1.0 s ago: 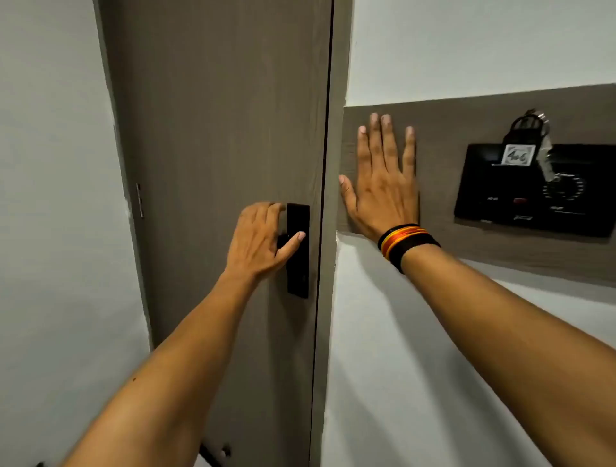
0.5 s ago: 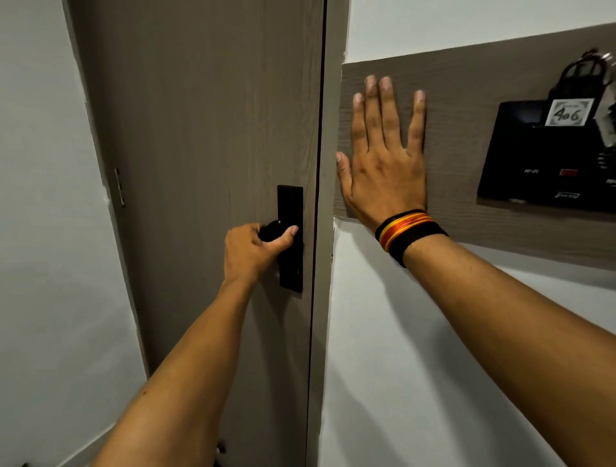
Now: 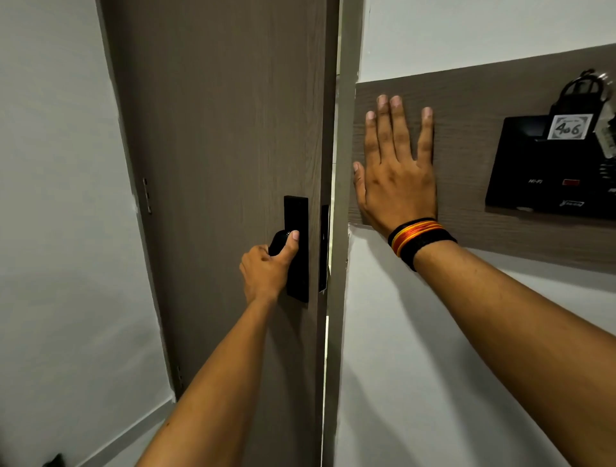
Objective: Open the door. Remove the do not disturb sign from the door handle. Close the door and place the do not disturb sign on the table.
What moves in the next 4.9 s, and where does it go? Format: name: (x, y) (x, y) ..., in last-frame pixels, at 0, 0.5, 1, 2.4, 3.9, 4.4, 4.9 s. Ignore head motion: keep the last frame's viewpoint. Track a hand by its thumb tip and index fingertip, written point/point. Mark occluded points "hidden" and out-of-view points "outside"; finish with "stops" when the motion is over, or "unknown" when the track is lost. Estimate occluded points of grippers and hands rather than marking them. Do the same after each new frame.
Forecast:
brown wooden door with black lever handle: (236, 202) (202, 201) (157, 198) (91, 220) (176, 202) (228, 200) (240, 206)
white do not disturb sign: hidden (284, 306) hidden (180, 356) (381, 269) (446, 289) (423, 289)
left hand: (294, 233)/(269, 264) (225, 249)/(212, 286) (132, 265)/(157, 282) (58, 273)/(102, 286) (225, 246)/(204, 278) (301, 224)/(283, 256) (318, 219)/(297, 251)
right hand: (359, 158)/(378, 107) (359, 163)/(367, 130) (201, 307)/(203, 298) (152, 270)/(159, 280) (378, 236)/(389, 225) (414, 240)/(421, 233) (410, 238)/(435, 232)

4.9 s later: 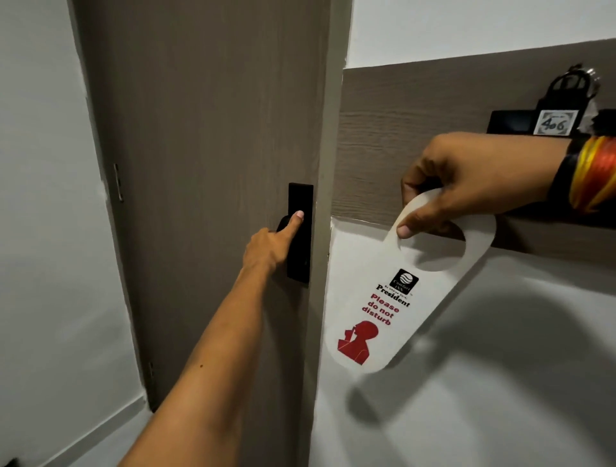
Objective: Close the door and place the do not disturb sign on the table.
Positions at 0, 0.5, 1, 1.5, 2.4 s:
white do not disturb sign: (404, 284) (412, 278) (385, 275) (486, 307) hidden
left hand: (300, 211)/(278, 244) (308, 221)/(267, 240) (335, 262)/(347, 269) (426, 292)/(437, 305) unknown
right hand: (394, 231)/(419, 225) (383, 211)/(392, 212) (355, 189)/(372, 188) (480, 192)/(498, 199) unknown

